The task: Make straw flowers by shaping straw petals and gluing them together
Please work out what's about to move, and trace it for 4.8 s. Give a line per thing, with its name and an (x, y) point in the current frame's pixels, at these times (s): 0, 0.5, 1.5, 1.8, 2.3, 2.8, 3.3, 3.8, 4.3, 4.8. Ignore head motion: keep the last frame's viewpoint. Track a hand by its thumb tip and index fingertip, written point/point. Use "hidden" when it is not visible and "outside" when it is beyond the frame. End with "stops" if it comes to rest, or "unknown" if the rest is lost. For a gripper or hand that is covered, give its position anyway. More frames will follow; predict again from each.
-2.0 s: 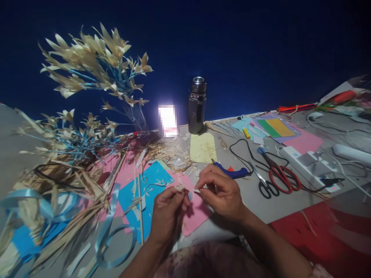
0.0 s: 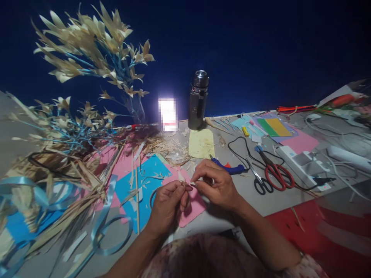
small straw flower: (183, 182) (184, 183) (182, 185) (185, 187) (183, 195) (186, 203) (188, 201) (186, 195) (188, 199) (187, 198)
left hand: (186, 184)/(185, 199) (186, 185)/(185, 204) (184, 190)/(186, 204) (181, 190)/(187, 197) (177, 196)/(183, 204) (181, 201)/(185, 214) (183, 202)/(185, 216) (181, 196)/(188, 194) (182, 199)/(190, 195) (183, 198)/(191, 200)
right hand: (196, 180)/(193, 186) (196, 180)/(193, 186) (194, 182)/(191, 188) (194, 184)/(190, 188) (192, 190)/(193, 195) (190, 199)/(192, 203) (187, 200)/(191, 199) (191, 199)/(193, 195) (194, 199)/(191, 201) (193, 192)/(196, 202)

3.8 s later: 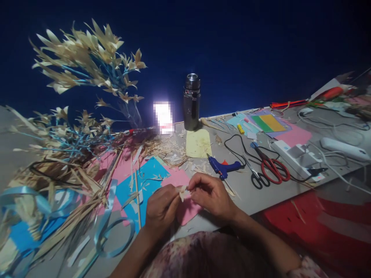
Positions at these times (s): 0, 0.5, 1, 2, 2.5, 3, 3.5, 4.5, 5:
small straw flower: (184, 193) (185, 197) (185, 196) (178, 190) (180, 194) (175, 191) (175, 183) (170, 184) (160, 172)
left hand: (179, 194)/(186, 193) (180, 198)/(188, 193) (181, 197)/(189, 198) (179, 194)/(177, 195) (180, 194)/(177, 195) (178, 195)/(177, 196) (178, 188)/(177, 191) (174, 186)/(172, 189) (164, 173)/(164, 178)
right hand: (188, 196)/(190, 193) (191, 196)/(188, 199) (190, 190)/(193, 199) (189, 186)/(190, 195) (186, 194)/(186, 204) (178, 195)/(181, 205) (182, 192)/(181, 199) (187, 193)/(185, 198) (178, 201)/(186, 207)

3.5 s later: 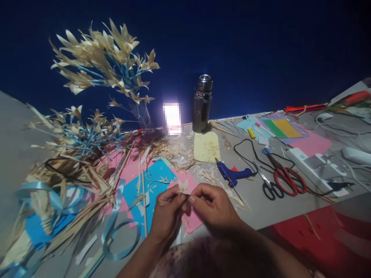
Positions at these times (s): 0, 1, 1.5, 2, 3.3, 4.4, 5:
small straw flower: (184, 189) (179, 189) (168, 175) (164, 179) (178, 168) (173, 171) (177, 170)
left hand: (187, 195)/(186, 198) (184, 192)/(180, 195) (173, 177)/(172, 182) (171, 181)/(168, 184) (180, 170)/(176, 174) (180, 169)/(178, 174) (181, 174)/(179, 173)
right hand: (191, 199)/(190, 206) (197, 202)/(195, 206) (186, 207)/(193, 213) (195, 202)/(199, 214) (230, 150)/(228, 154) (218, 157)/(216, 159) (217, 158)/(215, 161)

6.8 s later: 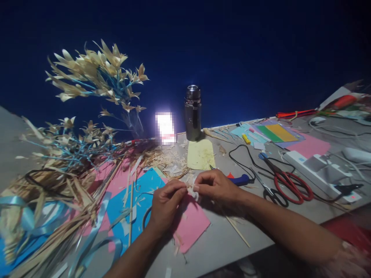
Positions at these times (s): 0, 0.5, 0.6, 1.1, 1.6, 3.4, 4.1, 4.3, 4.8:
small straw flower: (191, 189) (191, 188) (192, 189) (185, 187) (174, 183) (199, 183) (190, 185) (179, 181) (171, 173)
left hand: (186, 189)/(188, 191) (184, 188)/(186, 180) (183, 189)/(186, 181) (179, 188)/(183, 196) (173, 186)/(175, 190) unknown
right hand: (193, 191)/(197, 195) (193, 191)/(198, 194) (194, 191)/(199, 194) (193, 195)/(195, 196) (192, 193)/(196, 194) (202, 181)/(203, 183) (197, 178)/(197, 182) (197, 178)/(199, 182) (197, 181)/(198, 184)

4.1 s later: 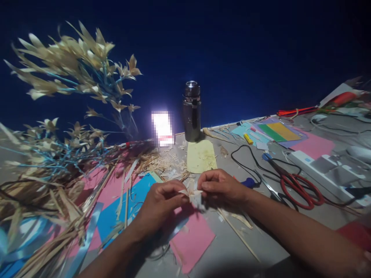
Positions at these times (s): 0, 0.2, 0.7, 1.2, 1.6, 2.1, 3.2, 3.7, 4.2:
small straw flower: (192, 195) (180, 190) (171, 181) (164, 175) (148, 158) (178, 214) (174, 206) (191, 217) (168, 208)
left hand: (189, 198)/(189, 202) (176, 188)/(181, 193) (172, 180)/(173, 185) (168, 174)/(168, 180) (153, 167)/(150, 168) (175, 218)/(178, 225) (184, 209)/(182, 218) (196, 215)/(195, 215) (175, 208)/(174, 210)
right hand: (201, 187)/(200, 191) (200, 187)/(202, 190) (200, 191)/(201, 192) (199, 192)/(201, 193) (200, 189)/(203, 191) (202, 223)/(203, 218) (190, 214)/(191, 211) (194, 219)/(196, 218) (197, 220)/(195, 225)

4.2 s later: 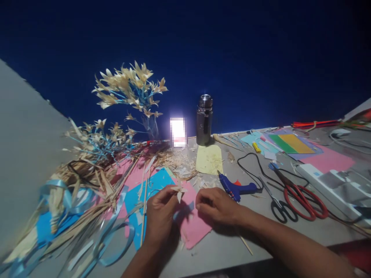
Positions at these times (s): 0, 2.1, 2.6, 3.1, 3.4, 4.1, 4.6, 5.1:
small straw flower: (179, 192) hidden (176, 208) (176, 190) (176, 181) (160, 162) (201, 162) hidden
thin wooden stick: (243, 241) (243, 241) (243, 241) (232, 219) (230, 218) (216, 207) (215, 207) (212, 206)
right hand: (200, 208)/(198, 211) (197, 216)/(200, 213) (217, 175)/(222, 178) (244, 222)/(247, 228) (243, 232)/(244, 239) (240, 228)/(235, 231) (237, 222)/(232, 222) (230, 218)/(229, 222)

